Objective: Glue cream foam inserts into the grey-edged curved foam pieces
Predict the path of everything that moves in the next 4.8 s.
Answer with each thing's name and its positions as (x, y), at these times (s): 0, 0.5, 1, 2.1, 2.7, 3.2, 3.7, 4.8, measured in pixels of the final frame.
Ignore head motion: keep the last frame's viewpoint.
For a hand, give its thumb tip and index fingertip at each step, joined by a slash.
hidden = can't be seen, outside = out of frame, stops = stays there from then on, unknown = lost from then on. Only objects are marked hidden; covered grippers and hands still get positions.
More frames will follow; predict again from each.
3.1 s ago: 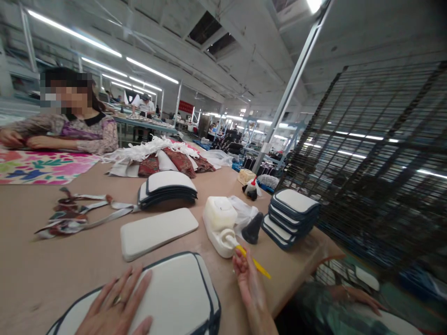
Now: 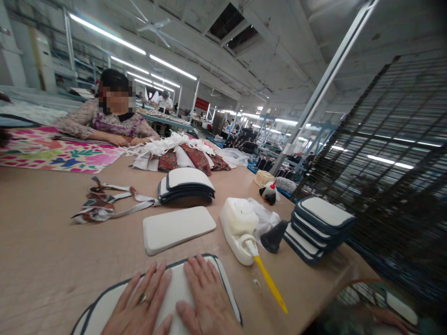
stack of grey-edged cream foam pieces: (173, 302) (181, 308) (179, 311) outside outside outside outside outside
left hand: (169, 316)/(175, 275) (164, 289)/(168, 257) outside/(166, 284) outside/(72, 296) outside/(59, 304) outside/(8, 309) outside/(38, 295) outside/(130, 304)
right hand: (178, 308)/(183, 266) (222, 296)/(229, 263) outside/(235, 274) unknown

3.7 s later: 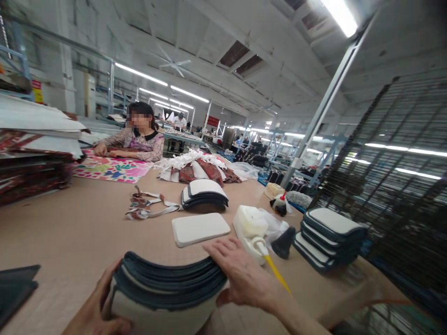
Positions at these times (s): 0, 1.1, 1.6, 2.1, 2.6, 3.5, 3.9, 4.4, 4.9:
stack of grey-edged cream foam pieces: (168, 293) (169, 297) (169, 297) (169, 297) (169, 297) (169, 305) (170, 314) (169, 302) (172, 296)
left hand: (123, 315)/(123, 255) (161, 297)/(177, 267) (160, 304)/(177, 270) (160, 294)/(166, 257) (156, 297)/(172, 259) (134, 282)/(135, 251) (162, 295)/(171, 258) (158, 284)/(168, 257) (158, 285)/(167, 257)
right hand: (207, 315)/(196, 253) (172, 293)/(170, 263) (171, 302)/(175, 268) (175, 299)/(178, 268) (170, 304)/(176, 262) (199, 284)/(211, 259) (202, 284)/(214, 260) (199, 282)/(209, 254) (190, 281)/(202, 250)

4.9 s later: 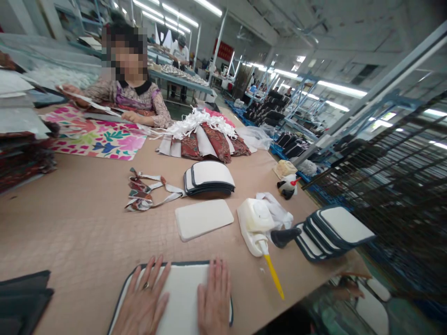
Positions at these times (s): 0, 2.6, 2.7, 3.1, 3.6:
stack of grey-edged cream foam pieces: (209, 180) (172, 186) (148, 199) (96, 252) (88, 231)
right hand: (194, 287)/(206, 262) (178, 166)/(181, 158) (137, 183)/(141, 162) (79, 273)/(72, 224) (78, 198)/(93, 195)

